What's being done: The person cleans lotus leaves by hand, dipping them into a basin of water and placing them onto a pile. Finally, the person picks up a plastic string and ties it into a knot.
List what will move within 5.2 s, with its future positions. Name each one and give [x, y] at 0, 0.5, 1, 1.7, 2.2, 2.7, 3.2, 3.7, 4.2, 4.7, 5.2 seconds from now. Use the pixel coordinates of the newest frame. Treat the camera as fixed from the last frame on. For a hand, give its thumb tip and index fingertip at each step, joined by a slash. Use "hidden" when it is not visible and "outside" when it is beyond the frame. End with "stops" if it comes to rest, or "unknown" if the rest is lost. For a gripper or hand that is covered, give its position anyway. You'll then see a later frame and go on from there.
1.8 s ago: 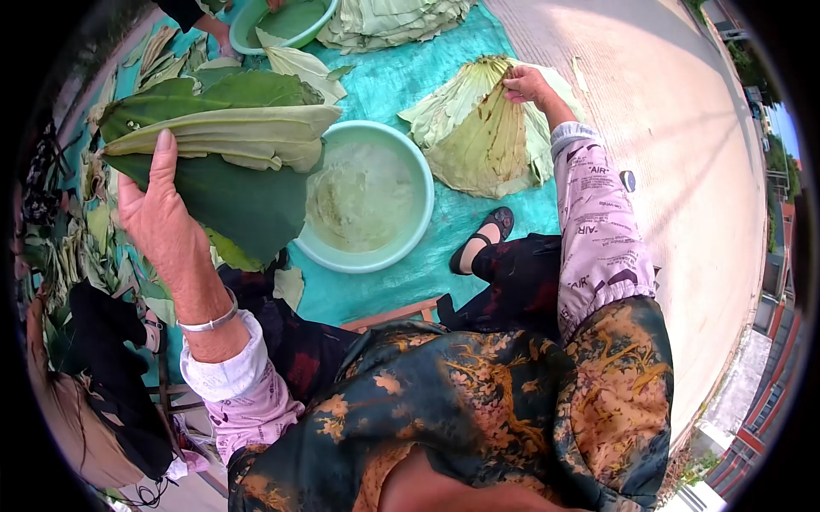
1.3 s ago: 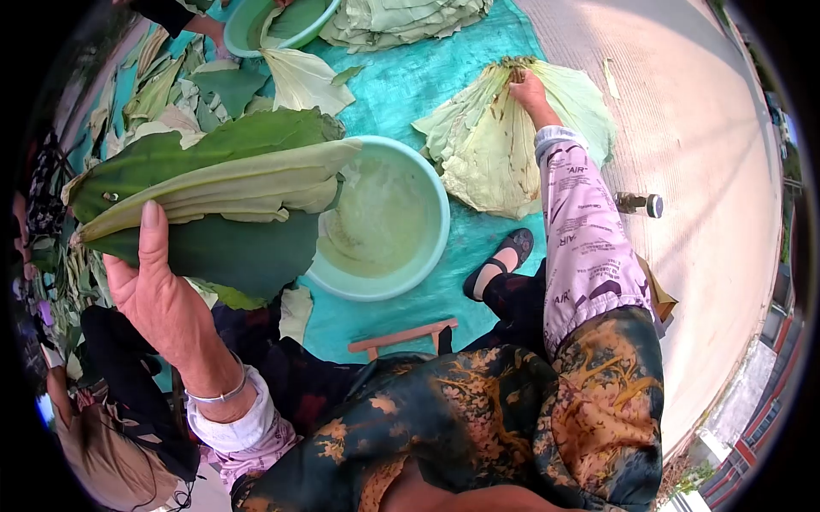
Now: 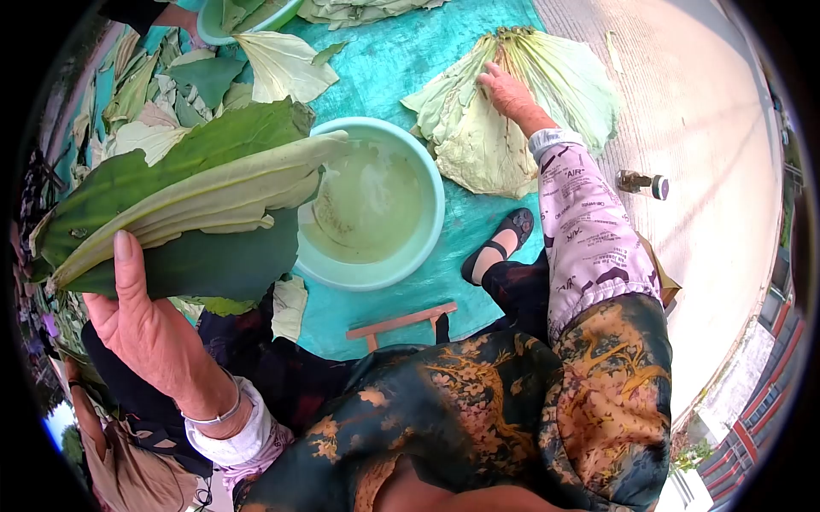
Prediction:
pale lotus leaf with brown stains: [484, 141] [492, 140] [493, 146] [470, 138] stops
dark green lotus leaf with pale underside: [205, 228] [207, 219] [206, 223] [215, 201] [214, 199] [257, 175] [283, 172] [296, 171] [312, 166] [299, 170] [349, 167]
bright green lotus leaf: [186, 160] [193, 150] [190, 155] [198, 142] [179, 118] [225, 101] [264, 238] [258, 232] [262, 234] [243, 198] [254, 146]
left hand: [116, 244]/[103, 225] [121, 230]/[106, 212] [127, 232]/[112, 214] [127, 214]/[112, 193] [171, 160]/[164, 136] [232, 108]/[230, 98] [256, 100]/[263, 89] [273, 106]/[278, 89] [293, 109]/[300, 88] [268, 98]/[279, 88] [206, 98]/[220, 95]
right hand: [496, 90]/[482, 79] [501, 75]/[499, 74] [504, 79]/[502, 78] [482, 89]/[499, 64] [478, 84]/[484, 65] [260, 127]/[254, 92] [296, 98]/[287, 86] [292, 94]/[291, 84] [282, 109]/[291, 94] [290, 103]/[286, 88] [327, 107]/[325, 88]

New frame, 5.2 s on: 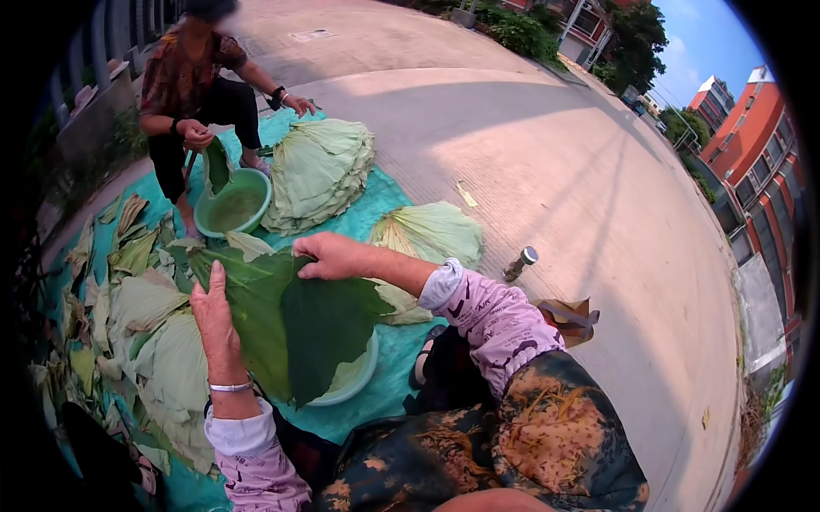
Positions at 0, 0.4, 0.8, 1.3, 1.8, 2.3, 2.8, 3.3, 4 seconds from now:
dark green lotus leaf with pale underside: [327, 320] [326, 305] [338, 317] [340, 324] [337, 331] [333, 326] [336, 335] [331, 329] [327, 322]
bright green lotus leaf: [256, 307] [249, 297] [257, 294] [263, 291] [270, 287] [255, 296] [246, 328] [246, 327] [231, 308]
left hand: [215, 264]/[221, 261] [186, 267]/[187, 258] [184, 267]/[188, 260] [191, 263]/[195, 259] [193, 260]/[200, 256] [181, 268]/[187, 270] [166, 279]/[179, 270] [161, 275]/[175, 269] [162, 278]/[165, 285]
right hand: [305, 276]/[299, 260] [312, 271]/[309, 265] [319, 319]/[317, 316] [339, 341]/[338, 340] [329, 330]/[327, 324] [340, 298]/[341, 295] [351, 310]/[350, 309] [343, 298]/[341, 296] [345, 282]/[344, 282]

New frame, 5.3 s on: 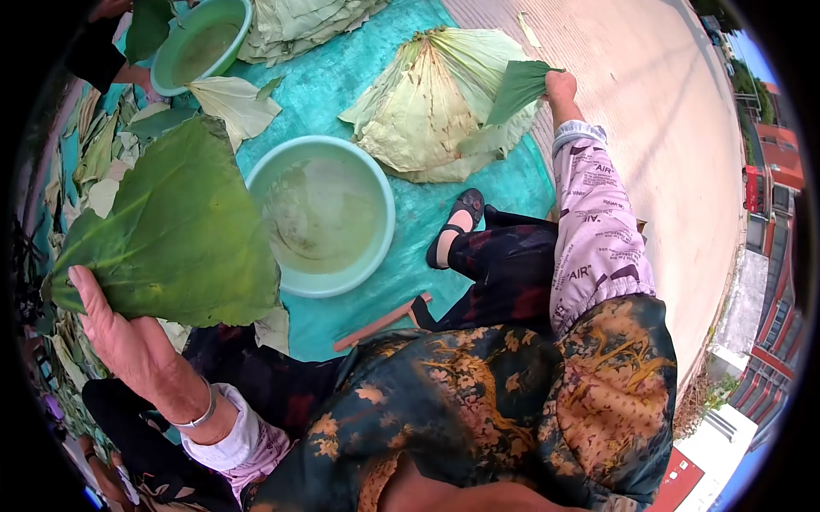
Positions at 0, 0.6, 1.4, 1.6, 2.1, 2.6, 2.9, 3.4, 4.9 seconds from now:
dark green lotus leaf with pale underside: [512, 100] [533, 112] [486, 76] [487, 74] [488, 74] [458, 85] stops
bright green lotus leaf: [179, 237] [188, 238] [192, 198] [201, 184] [211, 172] [216, 122] [179, 127] [219, 129] [317, 229]
left hand: [75, 277]/[82, 260] [75, 285]/[83, 263] [65, 226]/[78, 215] [69, 201]/[83, 194] [74, 166]/[90, 169] [102, 98]/[114, 110] [113, 92]/[130, 95] [192, 82]/[193, 77] [123, 115]/[127, 119]
right hand: [548, 78]/[548, 76] [528, 57]/[530, 57] [434, 72]/[440, 55] [436, 67]/[442, 52] [438, 54]/[439, 39] [437, 52]/[441, 41] [329, 10]/[326, 6] [202, 87]/[190, 94] [303, 196]/[296, 189]

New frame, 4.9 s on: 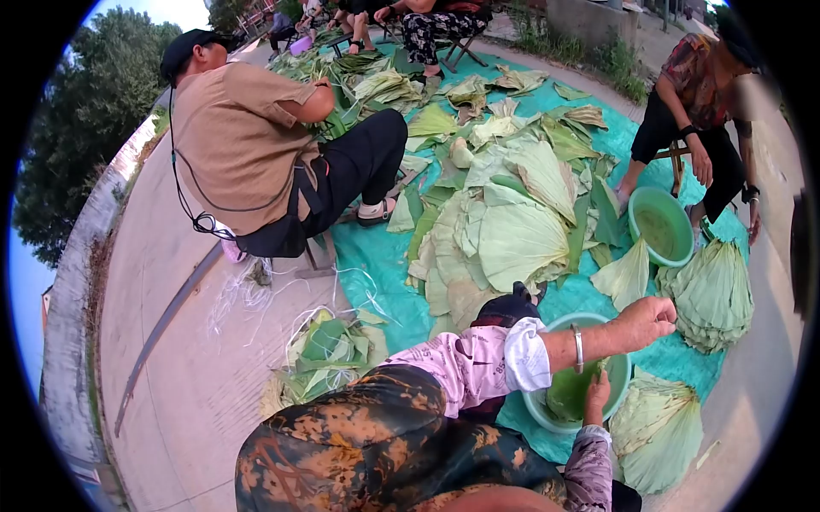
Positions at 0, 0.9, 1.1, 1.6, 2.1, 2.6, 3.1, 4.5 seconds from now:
bright green lotus leaf: [573, 388] [595, 385] [601, 386] [589, 381] [595, 382] [603, 380] [612, 375] [727, 472]
left hand: [671, 329]/[667, 322] [667, 332]/[663, 325] [667, 335]/[664, 327] [669, 326]/[666, 320] [670, 297]/[669, 296] [667, 297]/[666, 296] [664, 300]/[663, 297] [660, 346]/[660, 332]
right hand: [595, 374]/[599, 367] [632, 369]/[636, 362] [637, 366]/[641, 361] [605, 378]/[610, 372] [622, 378]/[627, 373] [631, 376]/[634, 371] [643, 373]/[647, 366] [728, 447]/[729, 446]

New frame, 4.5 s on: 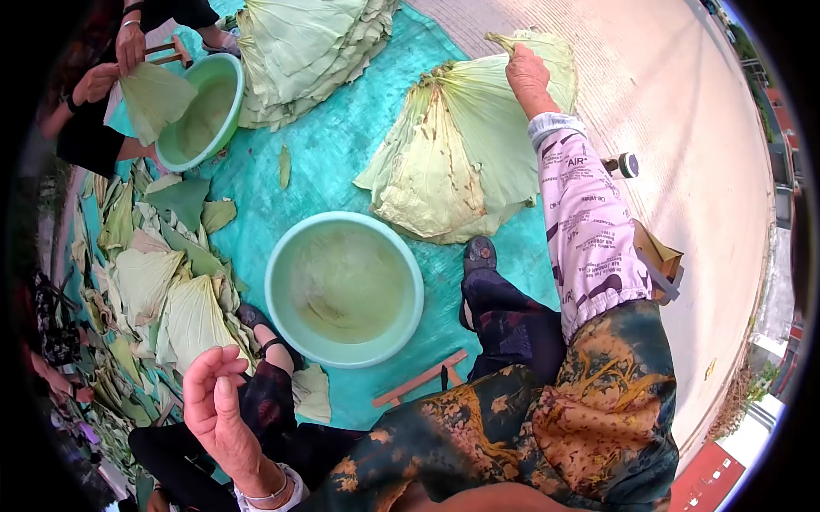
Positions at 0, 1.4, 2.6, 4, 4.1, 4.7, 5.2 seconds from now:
bright green lotus leaf: [548, 67] [519, 84] [567, 147] stops
light turquoise plastic basin: [343, 289] [343, 289] [343, 289] [352, 312] [353, 317] [343, 341] [347, 345]
left hand: [236, 359]/[228, 335] [228, 376]/[227, 345] outside/[193, 491] [280, 364]/[274, 349] [287, 363]/[281, 348] [278, 367]/[274, 363] [278, 375]/[268, 362]
right hand: [511, 62]/[510, 59] [438, 72]/[457, 56] [541, 268]/[539, 250] [432, 285]/[428, 268] [427, 285]/[421, 270] [418, 299]/[414, 287] [466, 286]/[457, 270]

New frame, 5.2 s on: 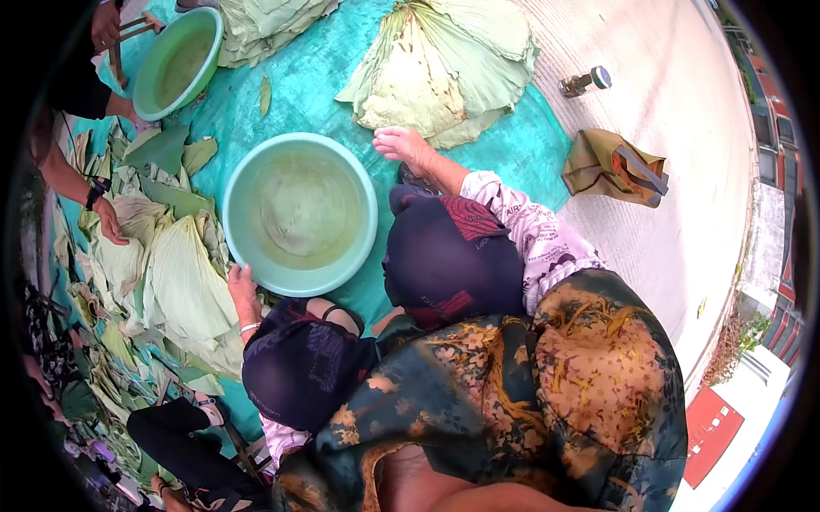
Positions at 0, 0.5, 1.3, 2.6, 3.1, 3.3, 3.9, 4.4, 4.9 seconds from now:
pale lotus leaf with brown stains: [410, 83] [410, 83] [395, 91] [399, 95] [398, 95] [398, 94] [381, 95] [379, 104] [375, 111]
bright green lotus leaf: [487, 38] [487, 38] [491, 39] [489, 40] [490, 37] [493, 36] [496, 47] [496, 56] [487, 60]
fan-shaped pile of pale lotus leaves: [442, 67] [442, 67] [436, 72] [435, 73] [435, 73] [436, 71] [431, 77] [428, 86] [425, 91]
left hand: [246, 265]/[241, 263] [235, 371]/[224, 361] [225, 401]/[220, 390] [227, 406]/[220, 394] [229, 404]/[222, 393] [230, 406]/[221, 397] [237, 412]/[228, 401] [230, 417]/[224, 404] [229, 415]/[220, 406]
right hand: [383, 137]/[379, 135] [494, 109]/[490, 121] [494, 94]/[485, 94] [478, 86]/[481, 88] [479, 82]/[473, 82] [479, 83]/[474, 82] [462, 100]/[460, 99] [455, 115]/[453, 113] [456, 120]/[452, 119]

